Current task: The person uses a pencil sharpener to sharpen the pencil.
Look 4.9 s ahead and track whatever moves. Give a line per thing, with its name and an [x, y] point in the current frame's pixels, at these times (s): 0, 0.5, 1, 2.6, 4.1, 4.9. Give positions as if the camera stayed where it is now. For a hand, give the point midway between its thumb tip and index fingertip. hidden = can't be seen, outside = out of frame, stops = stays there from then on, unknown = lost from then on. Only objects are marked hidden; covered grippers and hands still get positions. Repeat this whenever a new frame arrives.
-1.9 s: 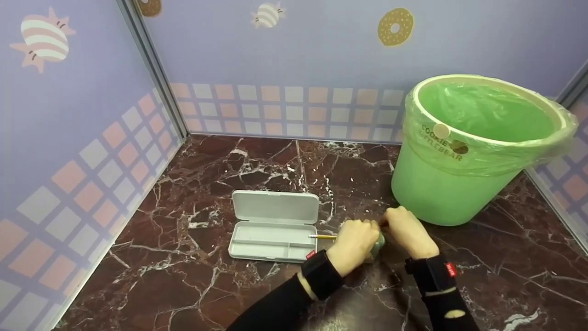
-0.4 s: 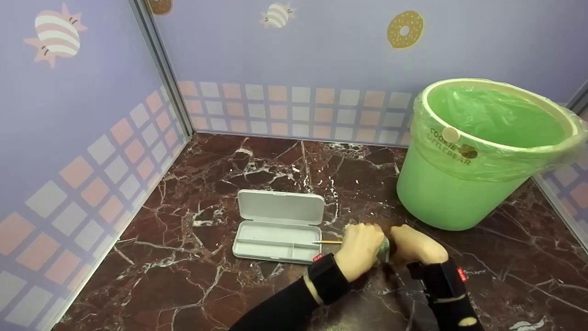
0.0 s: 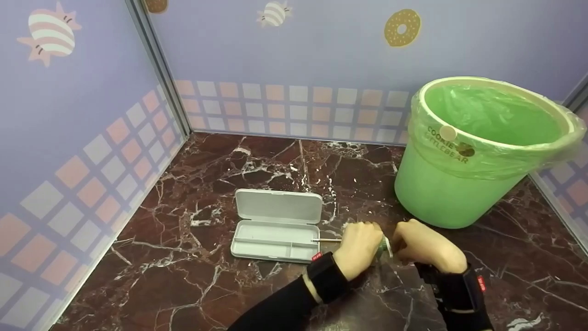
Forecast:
right hand: [394, 254] [394, 237] [389, 224] [391, 255] [390, 230] [386, 234]

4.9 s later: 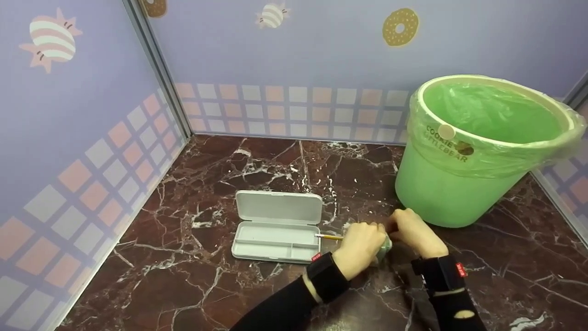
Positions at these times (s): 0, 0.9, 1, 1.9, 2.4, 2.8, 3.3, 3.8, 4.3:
right hand: [387, 234] [390, 246] [391, 248] [396, 257] [395, 247] [394, 233] [391, 223] [391, 233] [391, 253]

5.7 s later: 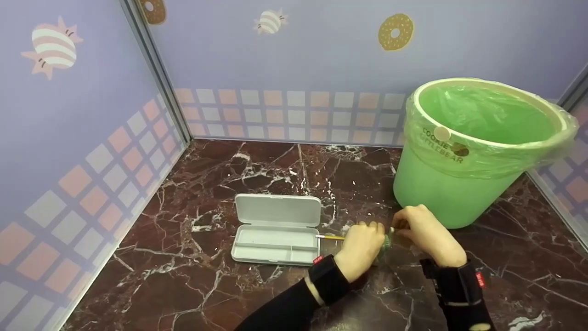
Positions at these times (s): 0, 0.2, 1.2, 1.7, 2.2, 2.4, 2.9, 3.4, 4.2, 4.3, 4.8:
right hand: [390, 229] [388, 224] [391, 250] [396, 260] [395, 251] [395, 246] [393, 237] [390, 228] [388, 222] [388, 224] [387, 229]

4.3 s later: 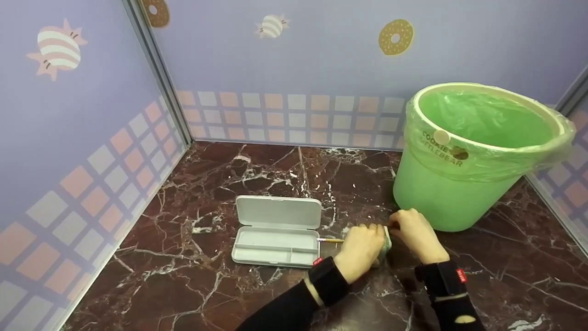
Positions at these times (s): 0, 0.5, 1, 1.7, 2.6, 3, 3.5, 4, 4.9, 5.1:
right hand: [388, 227] [387, 232] [388, 244] [398, 262] [392, 234] [388, 224] [388, 231] [391, 255] [394, 250] [393, 244]

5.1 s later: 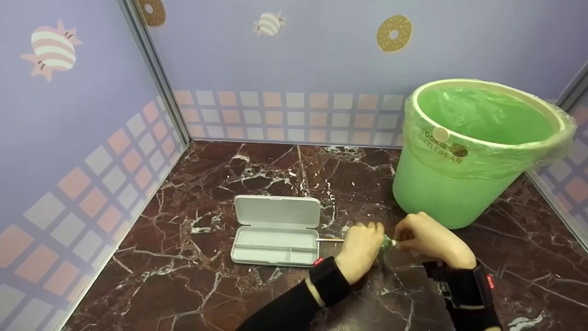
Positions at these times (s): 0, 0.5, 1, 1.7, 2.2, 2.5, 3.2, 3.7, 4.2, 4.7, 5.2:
left hand: [371, 230] [370, 232] [371, 231] [372, 240] [372, 242] [371, 242] [369, 231] [371, 231] [372, 229] [372, 239] [373, 243]
right hand: [392, 243] [391, 230] [390, 225] [387, 229] [389, 243] [392, 254] [399, 255] [394, 238] [388, 223] [386, 233] [392, 248]

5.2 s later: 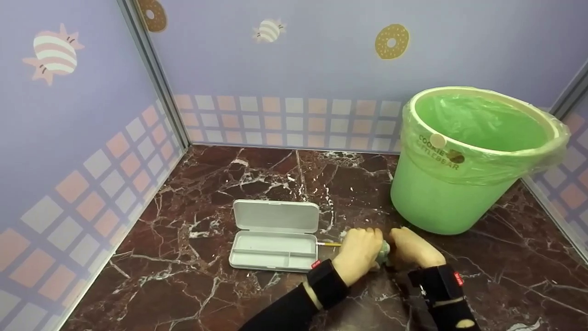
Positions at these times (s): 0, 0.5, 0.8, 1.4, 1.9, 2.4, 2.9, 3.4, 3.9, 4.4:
left hand: [371, 248] [368, 242] [369, 237] [370, 236] [371, 239] [371, 247] [370, 244] [369, 241] stops
right hand: [391, 253] [400, 264] [394, 261] [388, 231] [386, 229] [386, 242] [394, 263] [399, 262] [391, 246] [389, 231]

